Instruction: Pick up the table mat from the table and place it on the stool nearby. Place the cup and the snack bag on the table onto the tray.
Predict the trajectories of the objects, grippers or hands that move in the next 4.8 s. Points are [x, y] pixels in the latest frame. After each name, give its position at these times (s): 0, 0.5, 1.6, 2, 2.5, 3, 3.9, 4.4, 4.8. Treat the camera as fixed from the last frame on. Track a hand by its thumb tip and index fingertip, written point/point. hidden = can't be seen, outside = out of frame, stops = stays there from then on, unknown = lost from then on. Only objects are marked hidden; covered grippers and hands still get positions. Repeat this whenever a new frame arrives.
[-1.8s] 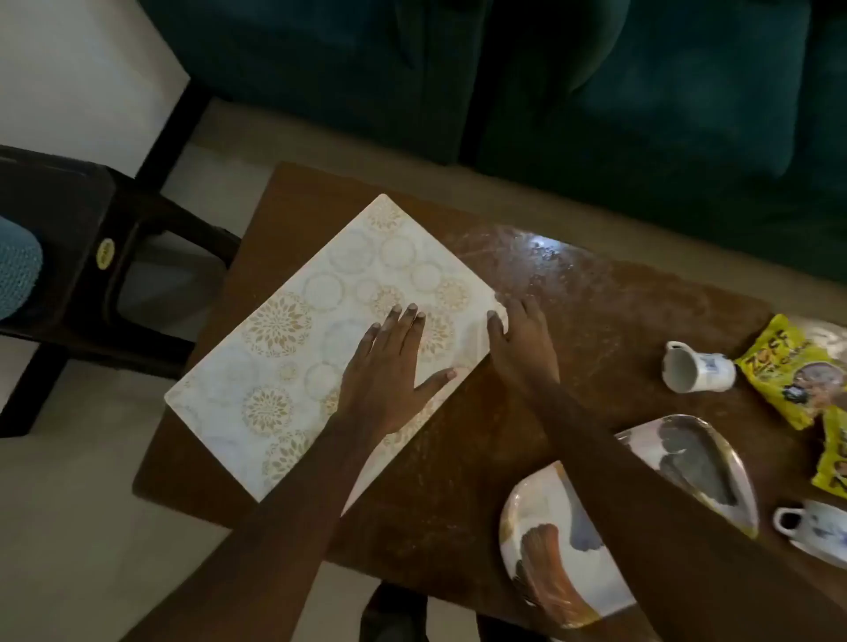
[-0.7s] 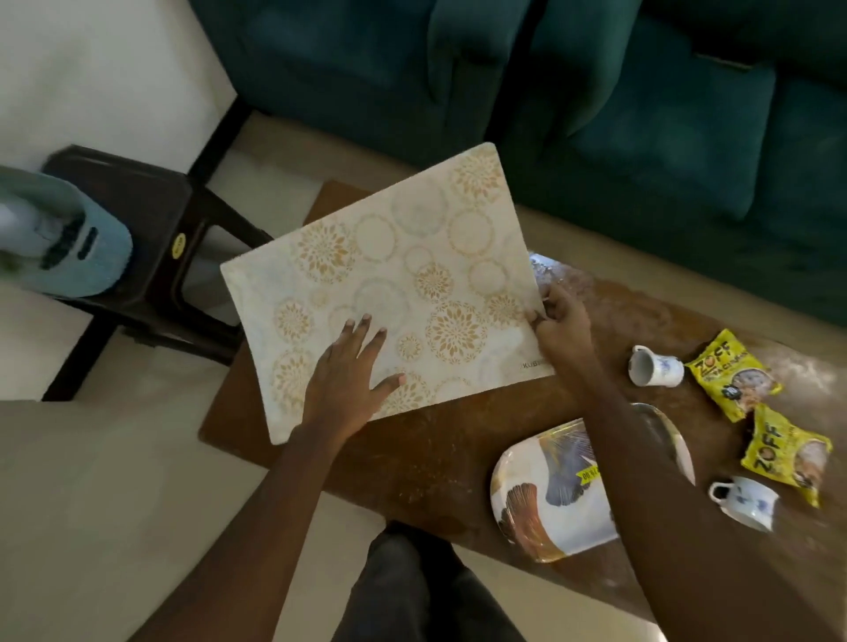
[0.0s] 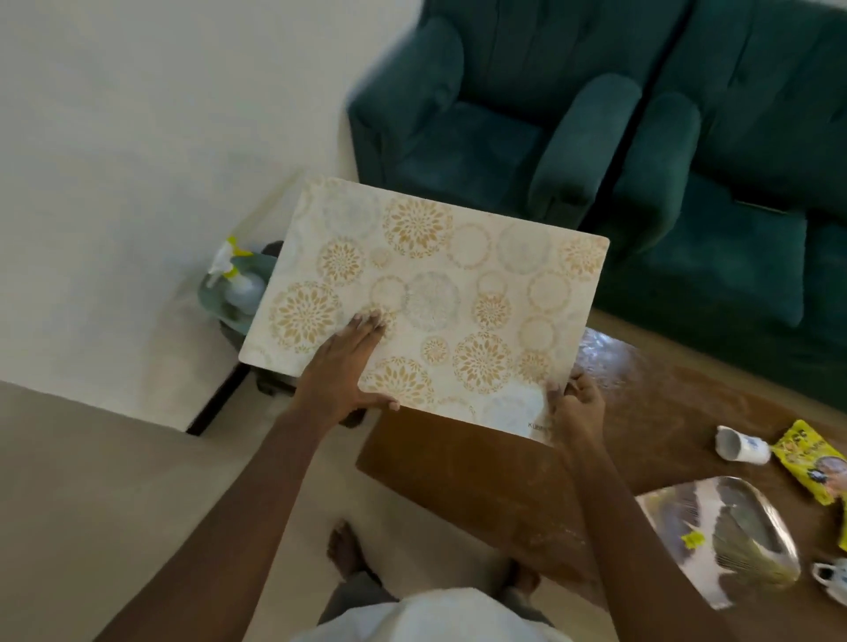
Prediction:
white floral table mat: [426, 304] [337, 244] [331, 215] [337, 244] [328, 248] [322, 256] [317, 249] stops
left hand: [405, 404]/[380, 321] [246, 302]/[259, 242] [263, 214]/[274, 184] [274, 253]/[288, 229] [265, 256]/[279, 243] [257, 260]/[271, 251] [259, 200]/[267, 188] [261, 242]/[264, 211] [316, 304]/[325, 266]
right hand: [547, 384]/[552, 380] [432, 319]/[434, 315] [380, 249]/[383, 248] [378, 280]/[377, 274] [375, 283]/[375, 276] [367, 292]/[380, 291] [333, 221]/[336, 218] [333, 254]/[341, 246] [383, 324]/[398, 308]

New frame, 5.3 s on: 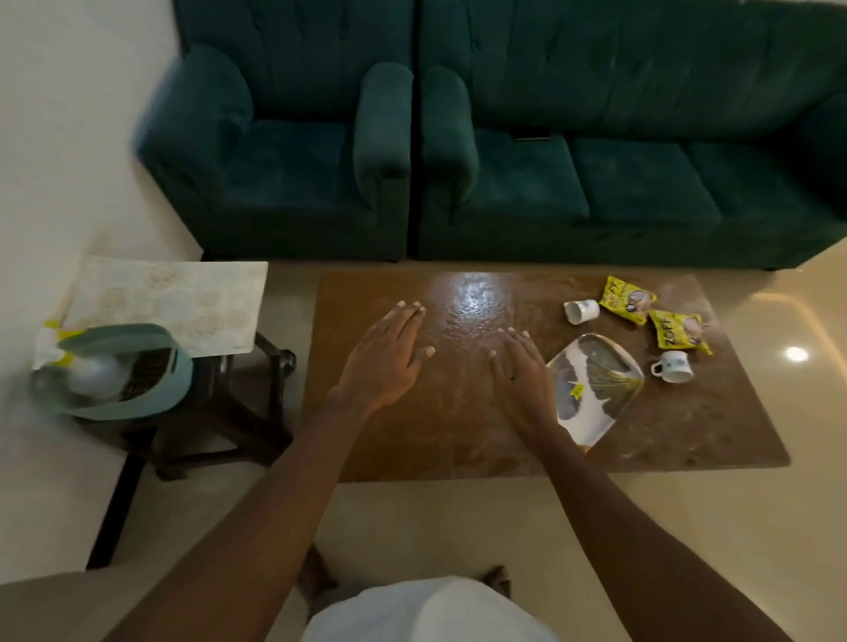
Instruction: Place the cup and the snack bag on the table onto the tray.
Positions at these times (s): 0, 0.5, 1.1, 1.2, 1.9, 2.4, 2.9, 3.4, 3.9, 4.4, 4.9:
white cup with blue flowers: [581, 311] [581, 311] [581, 311] [581, 311] [582, 316] [585, 344] [574, 378] [581, 372] [573, 360] stops
white cup with blue flowers: [674, 367] [674, 367] [674, 367] [674, 367] [672, 359] [645, 375] [608, 402] stops
yellow Zoff snack bag: [679, 331] [679, 331] [679, 331] [679, 331] [679, 331] [679, 331] [679, 331] [679, 331] [679, 331] [677, 349] [690, 357]
left hand: [431, 345]/[420, 304] [608, 341]/[591, 306] [659, 335]/[650, 312] [655, 334]/[645, 313] [596, 327]/[591, 302] [607, 353]/[599, 326] [591, 385]/[589, 357] [600, 369]/[592, 346] [641, 331]/[634, 316] [660, 312]/[639, 297] [649, 320]/[630, 289]
right hand: [496, 356]/[499, 337] [659, 360]/[658, 340] [702, 349]/[705, 336] [697, 353]/[704, 339] [664, 354]/[688, 348] [638, 382]/[653, 361] [612, 416]/[608, 383] [640, 397]/[635, 373] [682, 344]/[692, 330] [698, 354]/[678, 343] [687, 351]/[672, 345]

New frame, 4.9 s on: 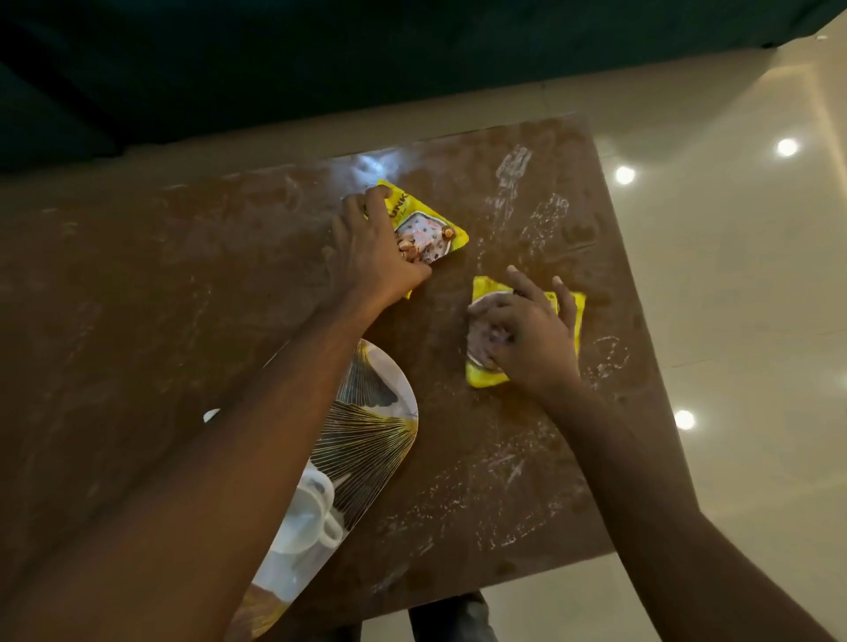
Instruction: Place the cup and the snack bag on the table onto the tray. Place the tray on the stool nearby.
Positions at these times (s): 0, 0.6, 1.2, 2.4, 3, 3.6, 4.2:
white cup with blue flowers: [212, 416] [212, 416] [212, 416] [212, 416] [212, 416] [201, 469] outside
white cup with blue flowers: [302, 514] [302, 514] [302, 514] [302, 514] [302, 514] [263, 566] outside
yellow Zoff snack bag: [410, 236] [397, 259] [249, 411] [214, 536] [219, 544] [167, 590] outside
yellow Zoff snack bag: [523, 331] [509, 307] [386, 387] [338, 417] [339, 423] [323, 465] outside
leaf-patterned oval tray: [318, 470] [318, 470] [318, 470] [318, 470] [297, 463] [279, 482] outside
left hand: [428, 269]/[383, 194] [424, 296]/[395, 214] [279, 456]/[218, 351] [268, 537]/[213, 486] [239, 548]/[176, 531] [175, 606]/[98, 570] outside
right hand: [498, 340]/[471, 325] [457, 326]/[489, 281] [384, 429]/[362, 360] [308, 453]/[293, 398] [317, 426]/[347, 357] [298, 450]/[341, 359] outside/[64, 488]

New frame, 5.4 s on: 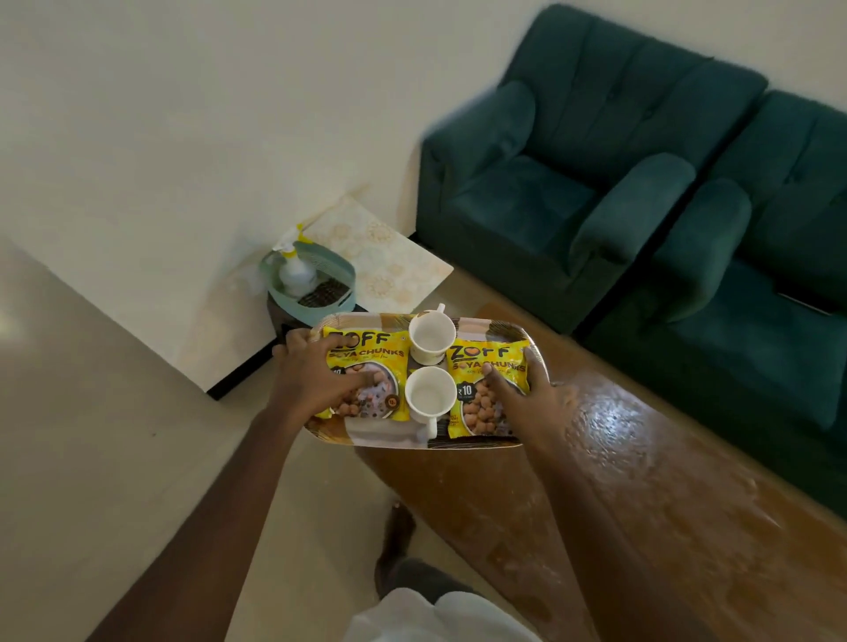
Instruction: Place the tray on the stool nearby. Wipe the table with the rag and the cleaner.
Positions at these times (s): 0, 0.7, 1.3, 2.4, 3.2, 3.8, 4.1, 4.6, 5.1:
white cup with blue flowers: [431, 335] [324, 211] [313, 163] [370, 215] [366, 235] stops
white cup with blue flowers: [430, 393] [316, 250] [294, 194] [353, 237] [350, 259] [344, 247] stops
yellow Zoff snack bag: [365, 373] [272, 248] [265, 184] [338, 220] [336, 240] [329, 231] stops
yellow Zoff snack bag: [487, 388] [364, 249] [335, 206] [381, 248] [377, 269] stops
leaf-patterned oval tray: [426, 380] [313, 245] [294, 188] [358, 229] [355, 250] stops
dark striped rag: [326, 293] [326, 293] [326, 293] [326, 293] [326, 293] [326, 293] [326, 293] [329, 291] [319, 272]
left hand: [380, 372]/[354, 336] [268, 235]/[257, 214] [262, 171]/[263, 155] [336, 216]/[340, 204] [331, 237]/[338, 227] [314, 224]/[322, 225] [283, 256]/[306, 237] [290, 246]/[305, 232] [293, 245]/[299, 226]
right hand: [487, 362]/[524, 347] [364, 230]/[406, 229] [342, 186]/[381, 196] [383, 238]/[410, 246] [378, 257]/[406, 268] [374, 248]/[391, 251] [332, 248]/[333, 245] [307, 299]/[328, 283] [318, 268]/[326, 262]

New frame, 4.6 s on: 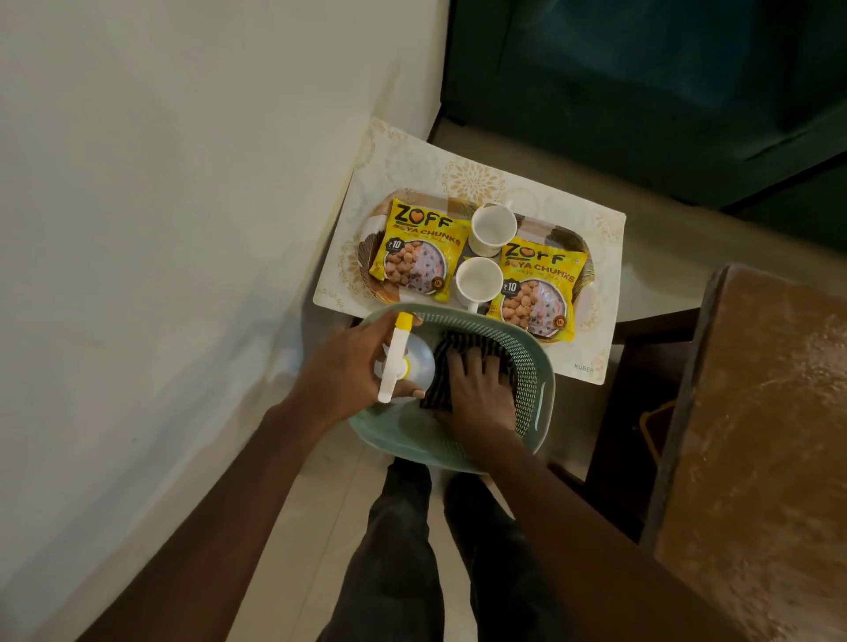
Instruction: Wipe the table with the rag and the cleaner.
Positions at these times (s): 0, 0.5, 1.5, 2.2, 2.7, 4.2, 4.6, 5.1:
white spray bottle with yellow nozzle: [404, 361] [409, 372] outside outside outside outside outside outside
dark striped rag: [470, 371] [473, 376] [670, 434] outside outside outside outside outside
left hand: [430, 394]/[419, 316] [438, 392]/[415, 322] outside/[693, 577] outside outside outside outside outside
right hand: [440, 403]/[456, 352] [472, 375]/[472, 349] [759, 601]/[760, 515] outside outside outside outside outside

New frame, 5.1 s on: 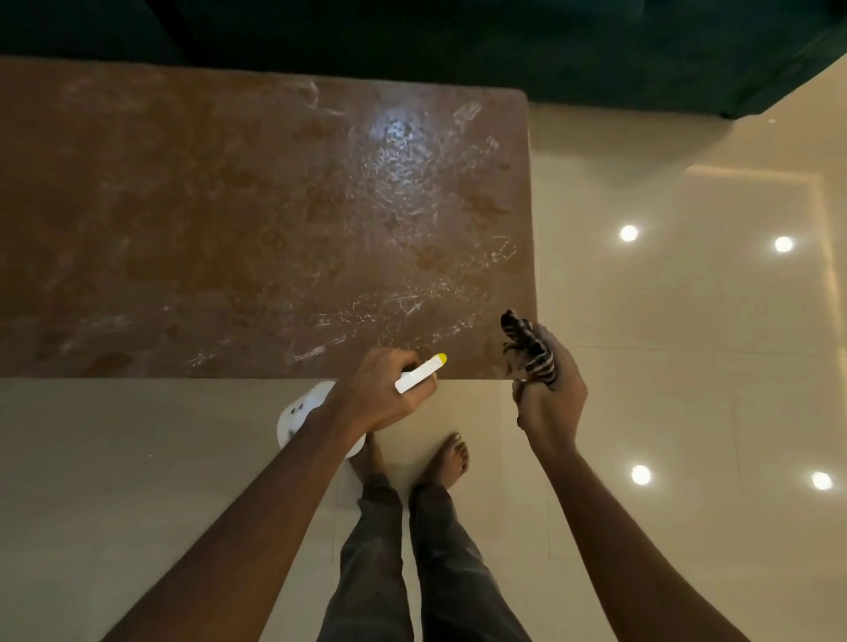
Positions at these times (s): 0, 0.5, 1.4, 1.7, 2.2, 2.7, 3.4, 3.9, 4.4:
white spray bottle with yellow nozzle: [347, 408] [346, 382] [340, 357] [345, 335] [350, 302] [380, 290] [406, 270] [381, 258] [369, 252]
dark striped rag: [529, 348] [511, 303] [446, 324] [490, 307] [488, 305] [486, 306] [489, 299] [513, 271] [479, 263]
left hand: [428, 374]/[398, 390] [395, 339]/[382, 361] [380, 311]/[369, 332] [386, 287]/[377, 309] [412, 252]/[395, 276] [453, 247]/[435, 268] [476, 220]/[454, 241] [433, 181]/[427, 213] [401, 167]/[409, 198]
right hand: [524, 395]/[532, 328] [492, 326]/[517, 285] [419, 353]/[422, 311] [465, 327]/[473, 289] [463, 322]/[472, 288] [463, 321]/[469, 285] [462, 322]/[469, 288] [488, 281]/[501, 249] [463, 280]/[464, 246]

